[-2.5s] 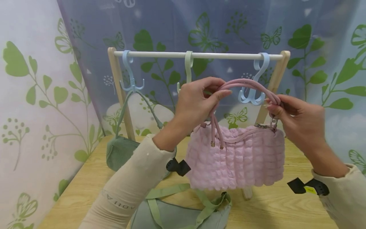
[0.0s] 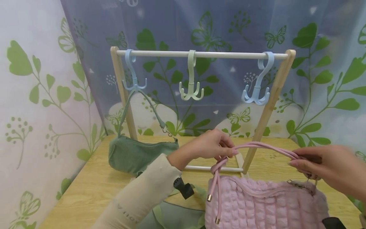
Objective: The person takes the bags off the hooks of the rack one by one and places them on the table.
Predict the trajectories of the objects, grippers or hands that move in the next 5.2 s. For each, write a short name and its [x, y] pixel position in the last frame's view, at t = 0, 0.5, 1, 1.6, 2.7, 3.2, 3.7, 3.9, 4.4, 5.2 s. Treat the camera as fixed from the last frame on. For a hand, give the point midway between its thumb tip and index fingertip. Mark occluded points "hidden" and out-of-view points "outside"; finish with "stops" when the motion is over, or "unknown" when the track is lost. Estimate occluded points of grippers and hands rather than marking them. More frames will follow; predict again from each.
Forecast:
pink quilted handbag: [265, 207] [258, 204] [254, 202] [252, 203] [248, 203] [248, 203] [249, 205] [249, 205] [247, 205] [246, 207]
left hand: [233, 152] [230, 150] [226, 154] [220, 159] [216, 167] [217, 168] [223, 172] [222, 170] [202, 165] [177, 159]
right hand: [285, 156] [268, 155] [260, 159] [252, 167] [249, 173] [249, 175] [248, 170] [244, 170] [231, 174] [203, 172]

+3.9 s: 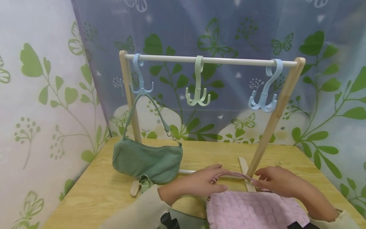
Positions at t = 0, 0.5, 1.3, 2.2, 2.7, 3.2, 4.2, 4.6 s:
left hand: [227, 176] [207, 170] [182, 163] [156, 135] [146, 113] [133, 82] [134, 57] [142, 55]
right hand: [249, 176] [236, 180] [208, 177] [183, 159] [173, 142] [164, 127] [152, 104] [152, 105]

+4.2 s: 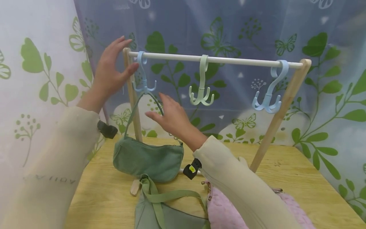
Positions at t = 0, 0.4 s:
left hand: [138, 55] [146, 53]

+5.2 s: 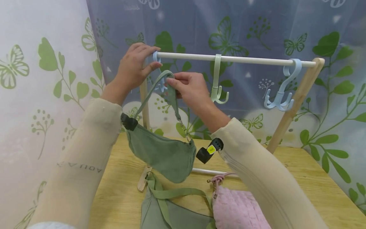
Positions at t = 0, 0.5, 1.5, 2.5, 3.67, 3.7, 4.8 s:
small green shoulder bag with chain link: [162, 153] [170, 158] [173, 176] [173, 182] [171, 187] [171, 188] [165, 187]
left hand: [162, 60] [162, 60] [162, 60] [158, 58] [159, 115] [160, 118] [150, 136]
right hand: [168, 82] [176, 84] [179, 96] [180, 107] [181, 108] [181, 108] [183, 113]

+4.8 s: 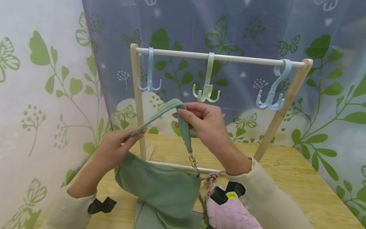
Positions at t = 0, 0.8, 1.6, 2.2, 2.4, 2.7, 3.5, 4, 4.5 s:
small green shoulder bag with chain link: [159, 184] [145, 181] [133, 180] [136, 176] [139, 178] [140, 190] [137, 205] [148, 208] [147, 207]
left hand: [145, 133] [125, 131] [112, 126] [107, 128] [108, 131] [109, 138] [97, 153] [132, 170] [124, 180]
right hand: [178, 111] [178, 118] [182, 124] [189, 127] [190, 128] [191, 134] [195, 147] [184, 141] [181, 135]

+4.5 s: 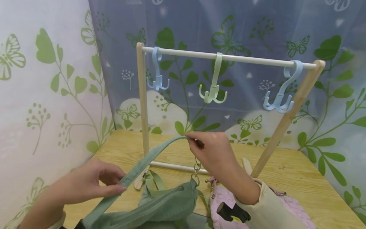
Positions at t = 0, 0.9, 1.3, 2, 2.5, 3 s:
small green shoulder bag with chain link: [152, 209] [147, 191] [150, 189] [152, 190] [151, 191] hidden
left hand: [129, 181] [129, 135] [133, 133] [140, 146] [140, 158] unknown
right hand: [187, 136] [183, 124] [180, 130] [180, 143] [179, 157] unknown

